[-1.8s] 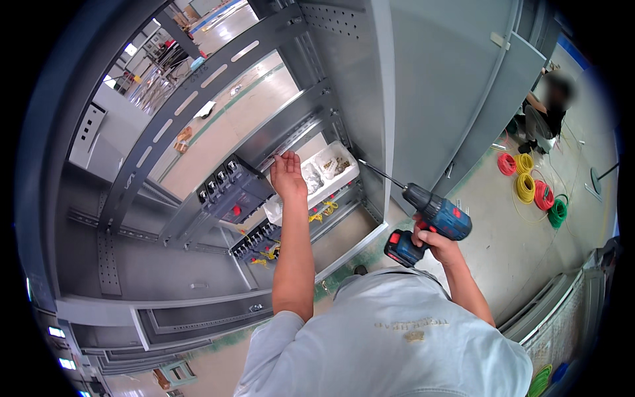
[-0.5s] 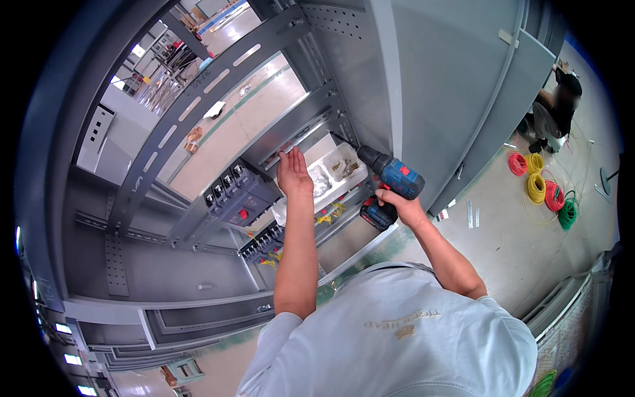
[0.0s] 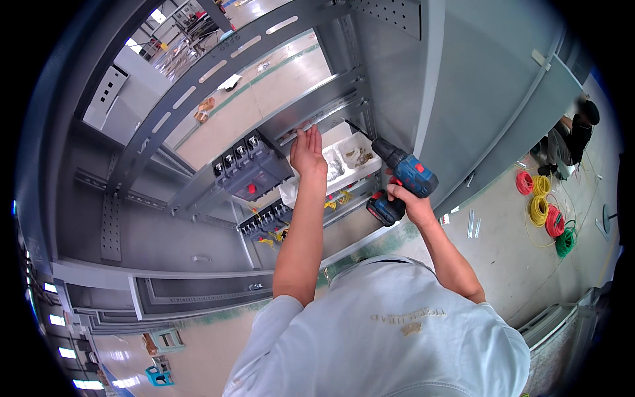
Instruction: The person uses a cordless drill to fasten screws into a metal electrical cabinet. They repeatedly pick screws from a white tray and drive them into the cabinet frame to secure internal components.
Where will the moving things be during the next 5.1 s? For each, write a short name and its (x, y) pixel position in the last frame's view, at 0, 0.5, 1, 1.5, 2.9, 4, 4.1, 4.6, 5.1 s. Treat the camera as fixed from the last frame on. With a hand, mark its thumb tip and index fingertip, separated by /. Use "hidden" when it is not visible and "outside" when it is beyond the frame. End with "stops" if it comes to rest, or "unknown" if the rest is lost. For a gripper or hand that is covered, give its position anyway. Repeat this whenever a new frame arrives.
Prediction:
blue and black cordless drill: (407, 171) (396, 165) (393, 157) (391, 156) (384, 158) (386, 154) stops
small metal screw: (346, 122) (346, 113) (347, 107) (344, 106) stops
right hand: (391, 187)/(389, 173) (382, 179)/(387, 178) (378, 171)/(384, 169) (377, 170)/(382, 168) (373, 174)/(378, 163) stops

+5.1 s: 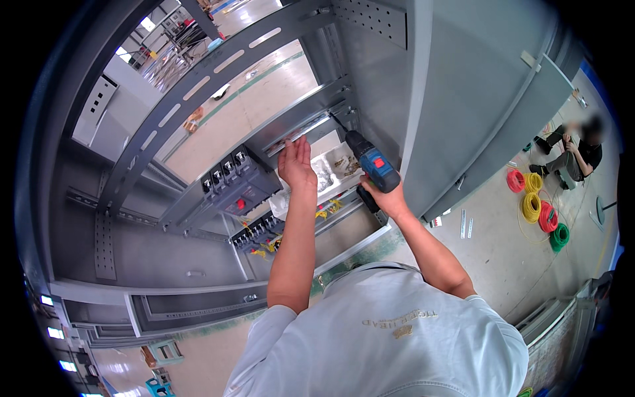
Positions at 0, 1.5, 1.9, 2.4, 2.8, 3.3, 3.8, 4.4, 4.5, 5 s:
blue and black cordless drill: (374, 162) (371, 165) (372, 164) (371, 165) (371, 163) (362, 168) (422, 243) (447, 271) (444, 269) (436, 272)
left hand: (286, 141)/(290, 142) (286, 141)/(291, 143) (286, 142)/(290, 144) (286, 140)/(291, 144) (288, 141)/(292, 142) (278, 138)/(282, 137) (273, 146)/(281, 144) (320, 180)/(315, 177) (322, 180)/(317, 175) (313, 173)/(313, 173)
right hand: (361, 180)/(367, 173) (358, 182)/(366, 161) (362, 173)/(374, 150) (362, 176)/(370, 157) (364, 177)/(369, 165) (360, 181)/(368, 157) (420, 257)/(426, 240) (439, 279)/(442, 275) (437, 279)/(441, 275) (430, 283)/(437, 270)

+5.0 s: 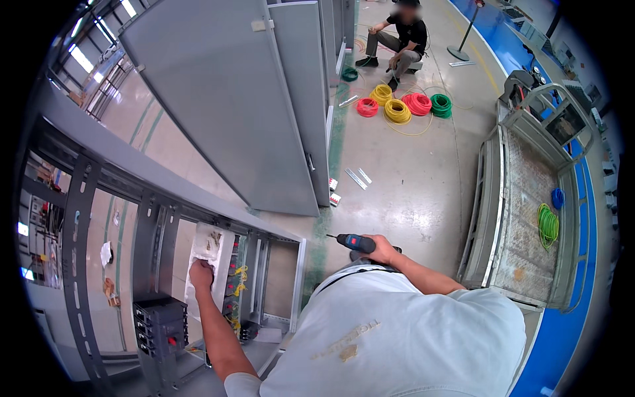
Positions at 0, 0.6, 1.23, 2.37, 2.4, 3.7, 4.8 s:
blue and black cordless drill: (357, 243) (354, 246) (351, 245) (294, 259) (295, 258) (245, 250) (222, 246)
small metal screw: hidden hidden hidden (220, 282) (220, 282) (175, 263) (161, 251)
left hand: (205, 266)/(206, 265) (209, 267)/(208, 269) (202, 268)/(202, 267) (219, 286)/(215, 280) (219, 286)/(216, 279) (153, 267)/(172, 258) (152, 266)/(169, 259)
right hand: (361, 255)/(357, 241) (359, 257)/(354, 243) (356, 257)/(351, 242) (303, 278)/(294, 268) (303, 278)/(294, 267) (248, 271)/(241, 262) (225, 266)/(223, 256)

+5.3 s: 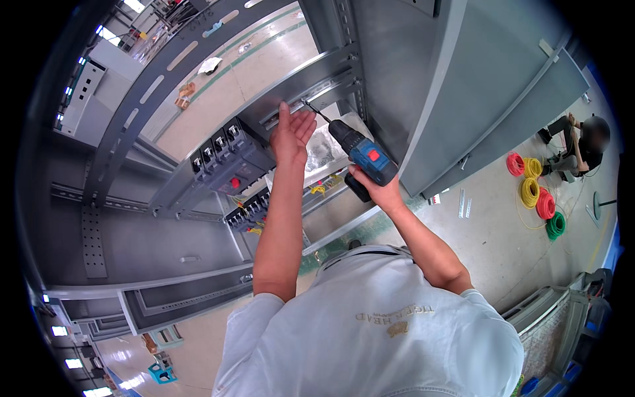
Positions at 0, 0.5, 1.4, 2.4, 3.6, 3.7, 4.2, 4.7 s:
blue and black cordless drill: (365, 154) (364, 155) (359, 158) (351, 160) (352, 162) (366, 170) (404, 206) (409, 203)
left hand: (282, 104)/(299, 113) (282, 102)/(296, 110) (281, 103)/(295, 107) (281, 103)/(297, 107) (300, 121)/(305, 125) (313, 136)/(313, 137) (317, 152)/(313, 154) (313, 151)/(311, 152)
right hand: (351, 170)/(357, 159) (351, 172)/(357, 157) (348, 172)/(355, 157) (347, 173)/(354, 146) (357, 170)/(359, 143) (366, 178)/(371, 153) (404, 216)/(411, 193) (402, 218)/(415, 192)

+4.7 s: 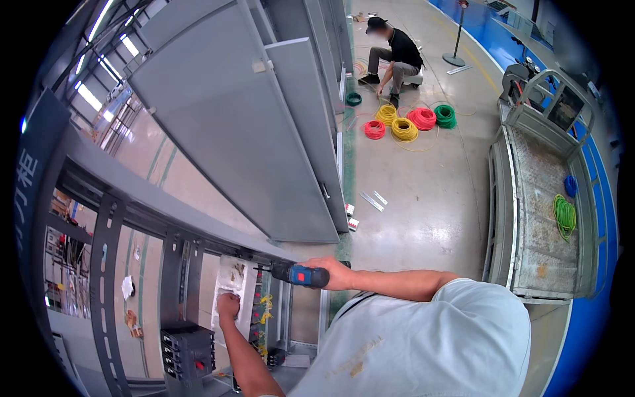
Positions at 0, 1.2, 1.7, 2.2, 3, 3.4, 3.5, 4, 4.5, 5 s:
blue and black cordless drill: (302, 275) (293, 281) (286, 294) (285, 297) (290, 289) (257, 305) (250, 310) (244, 314) stops
small metal screw: hidden (222, 292) (230, 303) (230, 307) (226, 308) (196, 308) (190, 308) (183, 310) stops
left hand: (236, 297)/(236, 299) (221, 297)/(221, 293) (227, 307)/(230, 301) (223, 309)/(226, 302) (222, 310)/(224, 303) (195, 310)/(197, 300) (192, 309)/(191, 299) (189, 310)/(186, 299) stops
right hand: (310, 286)/(296, 266) (301, 297)/(287, 276) (296, 308)/(281, 289) (296, 310)/(281, 291) (293, 309)/(289, 300) (263, 314)/(244, 299) (256, 313)/(236, 300) (249, 314)/(228, 302) stops

